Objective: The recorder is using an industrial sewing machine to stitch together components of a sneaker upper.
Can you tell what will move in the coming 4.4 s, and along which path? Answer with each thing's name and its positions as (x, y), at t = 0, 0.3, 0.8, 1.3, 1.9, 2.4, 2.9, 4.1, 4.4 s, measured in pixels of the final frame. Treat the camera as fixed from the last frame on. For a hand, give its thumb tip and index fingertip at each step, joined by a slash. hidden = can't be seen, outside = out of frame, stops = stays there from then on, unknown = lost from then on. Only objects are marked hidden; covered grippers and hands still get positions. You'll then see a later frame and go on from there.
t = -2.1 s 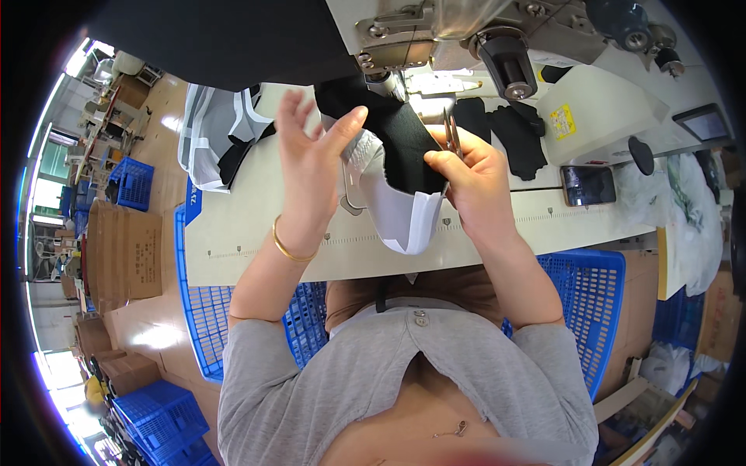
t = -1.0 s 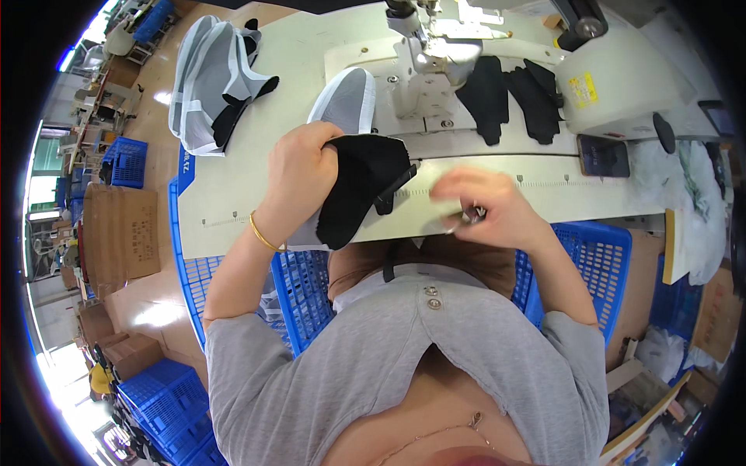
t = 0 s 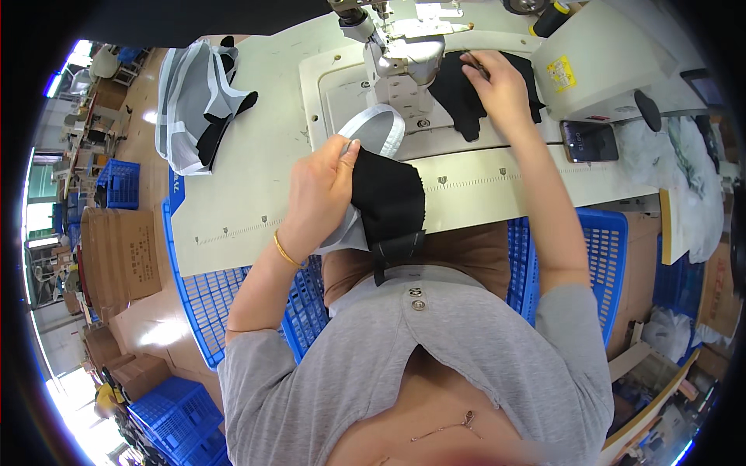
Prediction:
gray and black sneaker upper with white trim: (367, 192) (367, 193) (346, 200) (349, 217) (352, 219) (352, 221) (349, 222) (313, 99) (319, 95)
metal thread snips: (479, 68) (474, 65) (415, 171) (416, 157) (428, 158) (450, 145) (448, 144) (437, 89) (441, 88)
black fabric lining piece: (457, 96) (459, 95) (371, 202) (378, 207) (382, 207) (388, 209) (386, 212) (361, 81) (368, 77)
left hand: (355, 148)/(349, 157) (354, 149)/(347, 161) (350, 156)/(352, 161) (349, 161)/(361, 168) (367, 177)/(364, 175) (363, 181)/(359, 178) (359, 185)/(358, 180) (364, 33)/(361, 19) (350, 31)/(347, 14)
right hand: (462, 73)/(465, 64) (463, 74)/(468, 65) (389, 187)/(396, 181) (390, 169)/(400, 170) (402, 170)/(409, 169) (415, 165)/(423, 169) (413, 163)/(420, 168) (401, 95)/(398, 92) (403, 94)/(401, 93)

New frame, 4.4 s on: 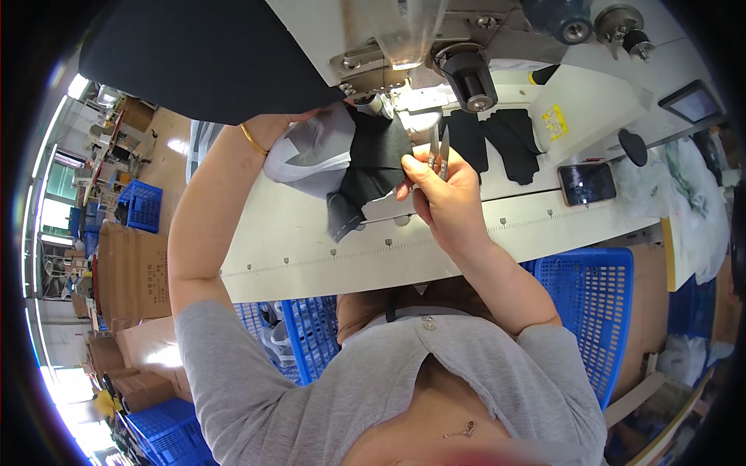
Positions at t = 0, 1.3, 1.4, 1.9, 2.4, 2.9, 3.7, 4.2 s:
gray and black sneaker upper with white trim: (338, 157) (328, 138) (321, 132) (313, 125) (315, 123) (319, 117) stops
metal thread snips: (439, 151) (431, 150) (431, 149) (432, 150) (429, 155) (428, 153) (421, 159) (419, 159)
black fabric lining piece: (378, 144) (319, 137) (310, 130) (305, 124) (307, 123) (310, 118) stops
left hand: (363, 99)/(360, 82) (381, 168)/(388, 146) (377, 163)/(385, 141) (377, 153)/(380, 134) (385, 148)/(388, 130) (387, 134)/(388, 128) (374, 158)/(387, 131) (370, 152)/(383, 128)
right hand: (407, 157)/(407, 156) (403, 159)/(393, 157) (403, 156)/(390, 149) (404, 158)/(391, 139) (402, 167)/(387, 144) (401, 167)/(388, 140) (395, 170)/(384, 139) (390, 168)/(379, 138)

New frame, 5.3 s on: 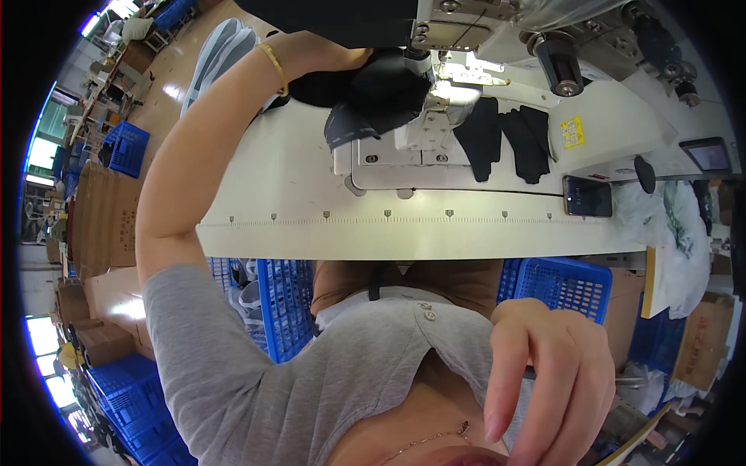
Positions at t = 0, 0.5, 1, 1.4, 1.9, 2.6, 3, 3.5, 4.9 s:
gray and black sneaker upper with white trim: (356, 93) (364, 210) (362, 233) (373, 234) (385, 236) (387, 237) (392, 238) (401, 240) (381, 178)
metal thread snips: (618, 381) (442, 172) (440, 174) (465, 150) (427, 193) (428, 259) (442, 226) (440, 229) (487, 139)
black fabric lining piece: (367, 84) (375, 193) (396, 204) (398, 187) (382, 177) (404, 193) (407, 190) (419, 192) (410, 118)
left hand: (362, 51)/(368, 40) (334, 204)/(325, 209) (381, 188)/(378, 173) (366, 204)/(366, 203) (380, 211)/(378, 204) (379, 210)/(371, 211) (377, 223)/(373, 215) (379, 221)/(376, 213) (412, 83)/(410, 78)
right hand: (552, 426)/(556, 454) (414, 174)/(402, 159) (402, 201)/(406, 192) (415, 178)/(417, 140) (399, 211)/(397, 215) (410, 240)/(398, 219) (409, 225)/(407, 209) (407, 232)/(414, 220) (445, 137)/(444, 141)

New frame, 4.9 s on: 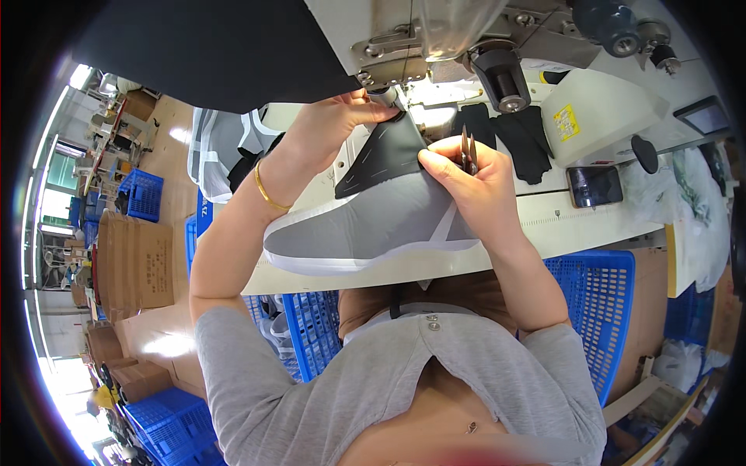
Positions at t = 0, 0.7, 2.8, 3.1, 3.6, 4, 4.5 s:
gray and black sneaker upper with white trim: (373, 210) (370, 202) (364, 170) (362, 171) (363, 164) (315, 192) (345, 262)
metal thread snips: (469, 151) (462, 153) (467, 144) (464, 140) (463, 151) (412, 234) (426, 243)
black fabric lining piece: (390, 146) (387, 144) (363, 117) (361, 117) (363, 108) (392, 218) (391, 257)
left hand: (387, 110)/(384, 105) (393, 110)/(366, 112) (408, 164)/(410, 135) (406, 164)/(407, 136) (348, 169)/(354, 156) (310, 217)/(313, 203) (380, 251)/(378, 206)
right hand: (427, 159)/(427, 162) (421, 158)/(423, 162) (429, 145)/(418, 148) (429, 143)/(419, 147) (431, 158)/(432, 170) (396, 263)/(372, 211) (412, 243)/(404, 236)

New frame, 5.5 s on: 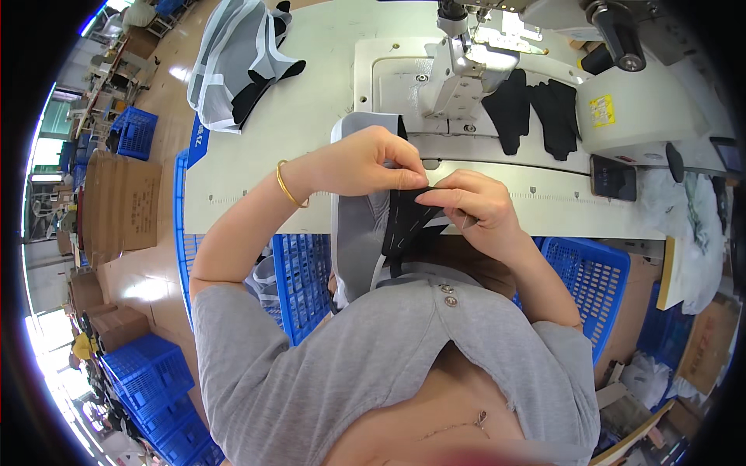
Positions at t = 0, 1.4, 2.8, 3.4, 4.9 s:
gray and black sneaker upper with white trim: (373, 210) (378, 215) (387, 210) (356, 119) (380, 54)
metal thread snips: (460, 212) (469, 210) (470, 222) (495, 134) (501, 98)
black fabric lining piece: (408, 216) (413, 221) (421, 227) (399, 113) (418, 63)
left hand: (419, 181)/(419, 185) (409, 200)/(411, 182) (408, 196)/(410, 186) (416, 73)/(419, 66) (344, 0)/outside
right hand: (449, 211)/(427, 199) (443, 215)/(448, 205) (454, 229)/(455, 211) (447, 121)/(445, 127) (464, 85)/(458, 86)

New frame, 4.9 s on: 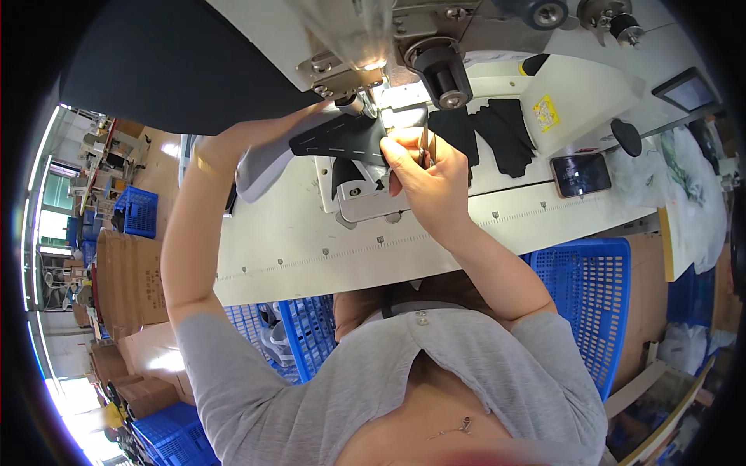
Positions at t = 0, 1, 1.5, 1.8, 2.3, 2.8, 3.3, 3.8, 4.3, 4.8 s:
gray and black sneaker upper with white trim: (315, 140) (310, 137) (299, 136) (301, 131) (301, 127) (303, 123) (300, 121) (311, 127) (350, 118) (324, 258)
metal thread snips: (424, 148) (421, 174) (415, 163) (411, 153) (408, 153) (401, 160) (390, 160) (403, 169) (427, 204) (379, 242)
black fabric lining piece: (347, 139) (333, 132) (325, 128) (324, 117) (324, 111) (323, 110) hidden hidden hidden (323, 248)
left hand: (278, 96)/(311, 83) (374, 177)/(378, 151) (369, 170)/(375, 141) (367, 161)/(373, 130) (377, 149)/(377, 130) (364, 149)/(373, 132) (353, 154)/(365, 129) (361, 158)/(347, 119) (338, 126)/(343, 98) (300, 203)/(290, 220)
right hand: (387, 148)/(385, 150) (389, 172)/(379, 165) (383, 161)/(369, 161) (379, 150)/(365, 149) (375, 150)/(366, 151) (375, 157)/(364, 149) (368, 160)/(357, 135) (381, 169)/(369, 144) (401, 205)/(383, 193) (351, 238)/(351, 205)

